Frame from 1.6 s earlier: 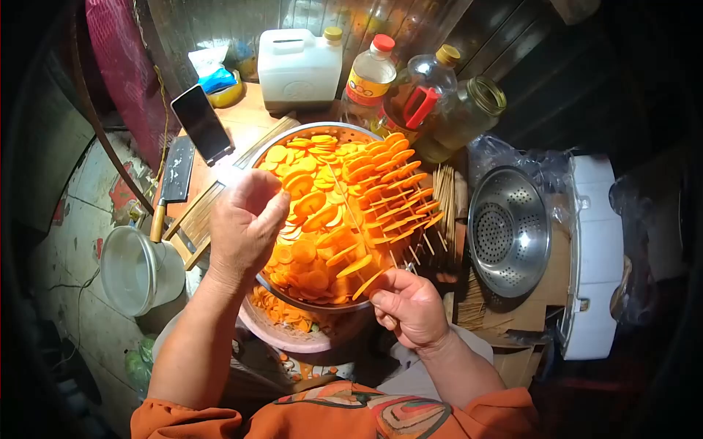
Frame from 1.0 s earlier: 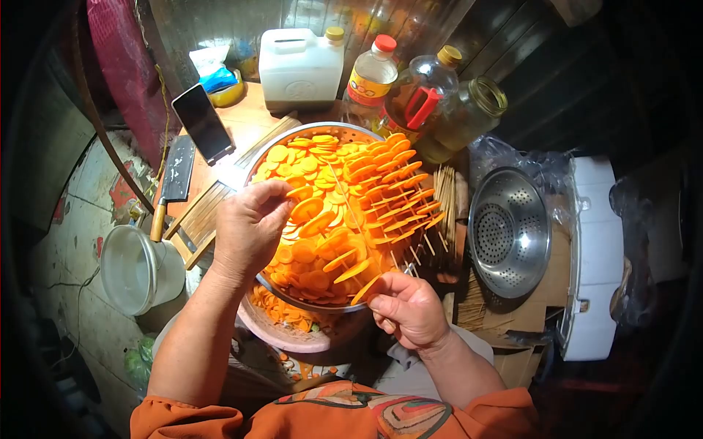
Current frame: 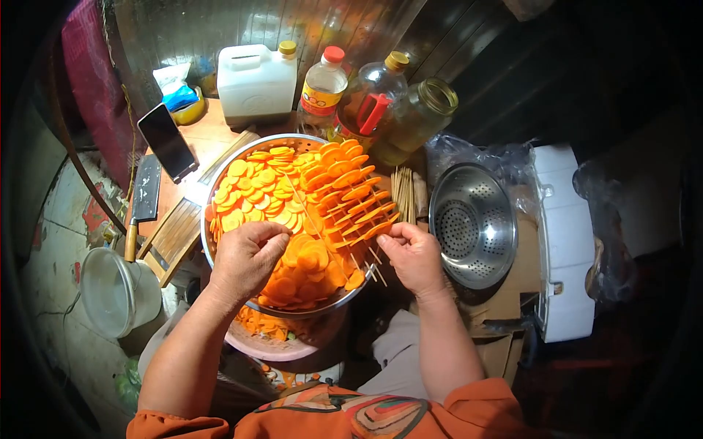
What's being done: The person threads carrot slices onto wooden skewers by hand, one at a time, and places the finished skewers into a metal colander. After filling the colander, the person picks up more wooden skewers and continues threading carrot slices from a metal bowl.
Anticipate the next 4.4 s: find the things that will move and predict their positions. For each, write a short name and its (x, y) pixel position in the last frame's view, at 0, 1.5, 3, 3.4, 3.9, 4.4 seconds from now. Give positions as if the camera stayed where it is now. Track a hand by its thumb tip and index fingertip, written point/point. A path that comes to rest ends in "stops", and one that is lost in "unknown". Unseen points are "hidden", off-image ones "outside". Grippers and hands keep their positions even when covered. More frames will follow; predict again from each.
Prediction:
carrot skewer: (354, 195) (472, 224) (452, 227) stops
bunch of carrot skewers: hidden (357, 189) (357, 189) (358, 191) (399, 174) (479, 227)
left hand: (284, 238)/(285, 235) (310, 260)/(316, 254) (296, 251)/(302, 239) (295, 253)/(297, 242) (301, 248)/(303, 237) (320, 256)/(324, 245)
right hand: (383, 238)/(385, 237) (469, 254)/(463, 255) (387, 246)/(405, 238) (373, 250)/(383, 247) (425, 237)/(412, 239) (481, 255)/(476, 256)

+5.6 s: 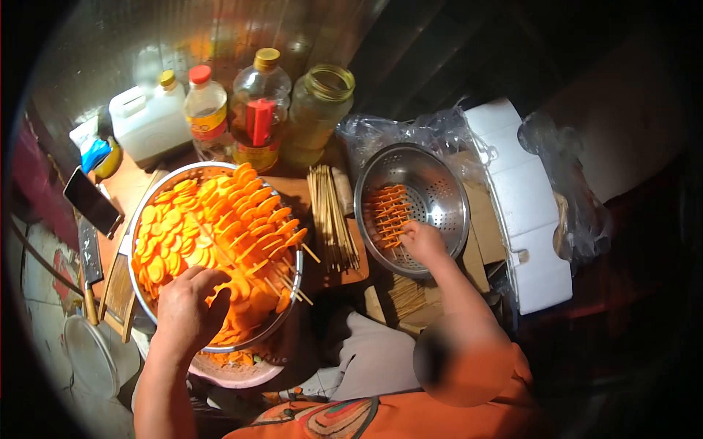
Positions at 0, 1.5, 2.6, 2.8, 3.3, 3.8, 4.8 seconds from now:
large bunch of carrot skewers: (259, 215) (269, 209) (408, 214) stops
small bunch of carrot skewers: (233, 233) (233, 233) (233, 233) (233, 233) (233, 233) (232, 239) (389, 220)
left hand: (222, 295)/(220, 283) (210, 305)/(209, 293) (247, 289)/(247, 283) (242, 290)/(243, 282) (230, 293)/(227, 281) (197, 297)/(197, 287) (220, 298)/(217, 286)
right hand: (403, 236)/(407, 232) (297, 251)/(292, 257) (428, 239)/(430, 241) (432, 240)/(435, 239) (423, 232)/(422, 233) (271, 291)/(279, 286) (396, 257)/(396, 258)

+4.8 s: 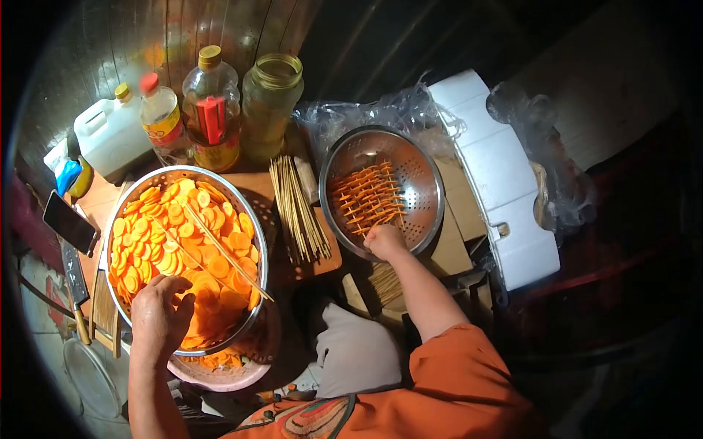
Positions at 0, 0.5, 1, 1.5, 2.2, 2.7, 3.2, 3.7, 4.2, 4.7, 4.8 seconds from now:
few bare wooden skewers: (226, 251) (226, 251) (220, 255) (214, 234) (207, 247) (200, 245) (215, 222) (241, 197) (272, 197) (272, 202) (271, 203)
single wooden skewer: (189, 255) (189, 255) (189, 255) (189, 255) (189, 255) (189, 255) (197, 202) (227, 165) (245, 183) (239, 182) (238, 184)
left hand: (186, 301)/(182, 289) (187, 300)/(183, 288) (144, 298)/(149, 292) (190, 306)/(179, 292) (169, 306)/(161, 300) (205, 303)/(190, 287) (237, 355)/(226, 346) (282, 388)/(283, 378) (294, 368)/(314, 349) (247, 273)/(235, 263) (245, 272)/(232, 266)
right hand: (369, 242)/(370, 243) (369, 238)/(376, 237) (245, 279)/(254, 275) (233, 280)/(239, 278) (232, 290)/(240, 285) (217, 288)/(226, 284) (225, 285)/(234, 282) (239, 265)/(246, 267) (268, 253)/(269, 253) (271, 262)/(274, 264) (272, 265)/(275, 267)

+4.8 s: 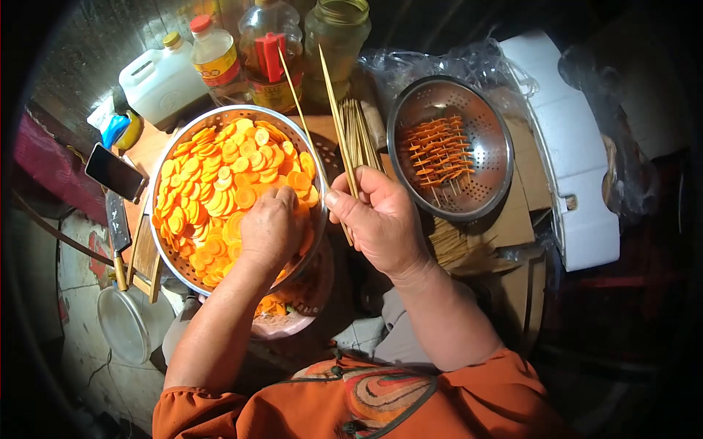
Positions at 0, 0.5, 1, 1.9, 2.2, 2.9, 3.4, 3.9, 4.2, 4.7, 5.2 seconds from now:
few bare wooden skewers: (337, 130) (267, 190) (229, 198) (267, 161) (277, 155) (246, 198) (234, 195) (245, 181) (264, 156) (274, 157) (240, 200)
single wooden skewer: (300, 113) (228, 217) (198, 230) (229, 188) (238, 182) (209, 230) (208, 235) (213, 209) (224, 176) (231, 179) (202, 230)
carrot slice: hidden (179, 174) (148, 191) (273, 226) (284, 225) (271, 262) (258, 262) (260, 242) (272, 224) (281, 228) (266, 265)
carrot slice: hidden hidden hidden hidden hidden (158, 189) (173, 205) (245, 231) (256, 209) (266, 213) (248, 254)
left hand: (300, 213)/(287, 206) (175, 183)/(172, 180) (146, 198)/(144, 192) (245, 247)/(246, 227) (304, 247)/(294, 247) (154, 197)/(153, 193) (173, 208)/(169, 208) (245, 246)/(239, 237) (242, 239)/(239, 226) (275, 242)/(257, 235) (152, 199)/(151, 193)
right hand: (333, 197)/(336, 201) (298, 260)/(303, 259) (266, 269)/(272, 270) (281, 235)/(281, 229) (292, 233)/(290, 226) (278, 271)/(276, 262) (265, 271)/(260, 262) (267, 253)/(266, 248) (280, 232)/(275, 223) (292, 237)/(286, 229) (274, 273)/(270, 264)

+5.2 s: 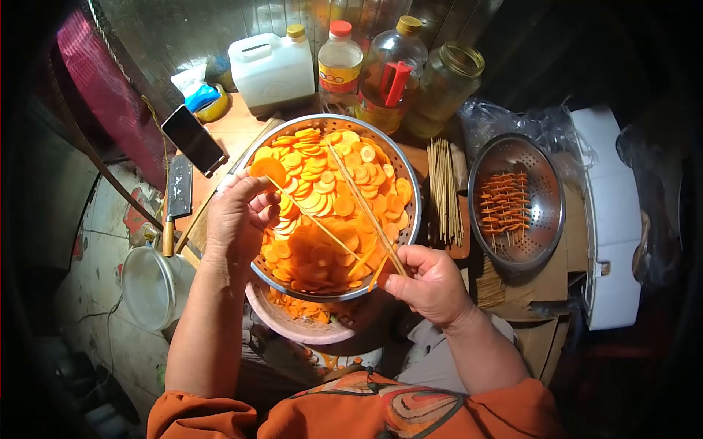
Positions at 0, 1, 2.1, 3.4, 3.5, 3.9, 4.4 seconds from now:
few bare wooden skewers: (367, 209) (386, 194) (396, 198) (368, 200) (368, 199) (371, 190) (381, 184)
single wooden skewer: (322, 226) (344, 205) (355, 215) (328, 216) (328, 214) (328, 203) (337, 195)
carrot slice: (378, 272) (385, 256) (399, 262) (369, 263) (368, 263) (370, 255) (378, 250)
carrot slice: (362, 259) (374, 241) (387, 247) (357, 248) (356, 248) (358, 239) (367, 233)
carrot slice: (267, 171) (359, 224) (371, 230) (343, 229) (343, 229) (343, 222) (354, 216)
carrot slice: hidden hidden hidden (326, 210) (325, 210) (329, 205) (341, 198)
left hand: (263, 179)/(261, 173) (355, 233)/(350, 225) (333, 189)/(326, 186) (321, 224)/(316, 213) (322, 223)/(315, 214) (310, 223)/(307, 207) (339, 249)/(332, 229)
right hand: (386, 281)/(380, 272) (392, 260)/(387, 255) (408, 271)/(399, 261) (379, 272)/(370, 263) (378, 271)/(369, 262) (377, 258)/(372, 251) (385, 256)/(380, 244)

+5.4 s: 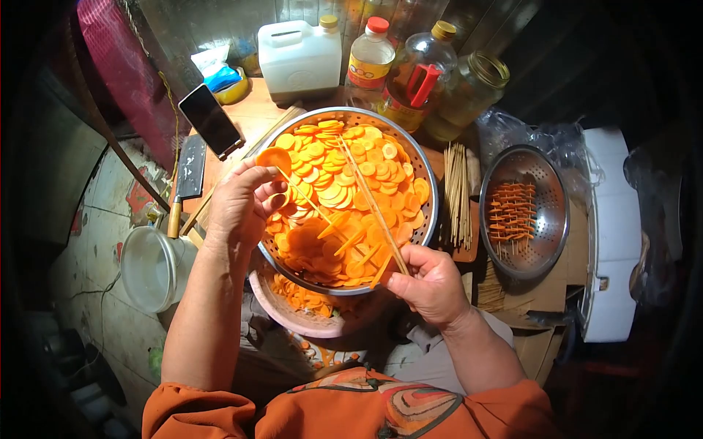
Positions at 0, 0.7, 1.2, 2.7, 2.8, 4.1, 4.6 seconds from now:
few bare wooden skewers: (375, 207) (387, 202) (413, 183) (379, 204) (382, 204) (395, 199) (375, 208)
single wooden skewer: (331, 222) (348, 211) (372, 190) (337, 217) (340, 217) (354, 213) (336, 224)
carrot slice: (382, 270) (386, 261) (407, 245) (380, 264) (383, 263) (393, 262) (382, 269)
carrot slice: (368, 256) (373, 247) (396, 228) (369, 248) (371, 248) (381, 246) (369, 254)
carrot slice: (350, 241) (360, 230) (383, 209) (353, 233) (355, 233) (368, 228) (353, 240)
carrot slice: (333, 226) (348, 210) (373, 191) (338, 217) (340, 217) (354, 213) (337, 225)
carrot slice: (274, 162) (334, 193) (359, 173) (324, 201) (325, 200) (339, 197) (321, 211)
carrot slice: hidden hidden hidden (310, 179) (313, 180) (328, 183) (309, 198)
left hand: (272, 168)/(269, 160) (326, 203)/(324, 192) (327, 211)/(333, 201) (302, 183)/(300, 178) (307, 183)/(305, 179) (317, 217)/(311, 216) (281, 175)/(278, 169)
right hand: (388, 280)/(381, 269) (392, 270)/(384, 259) (413, 252)/(406, 242) (386, 276)/(377, 265) (387, 269)/(381, 261) (403, 268)/(394, 258) (388, 277)/(379, 266)

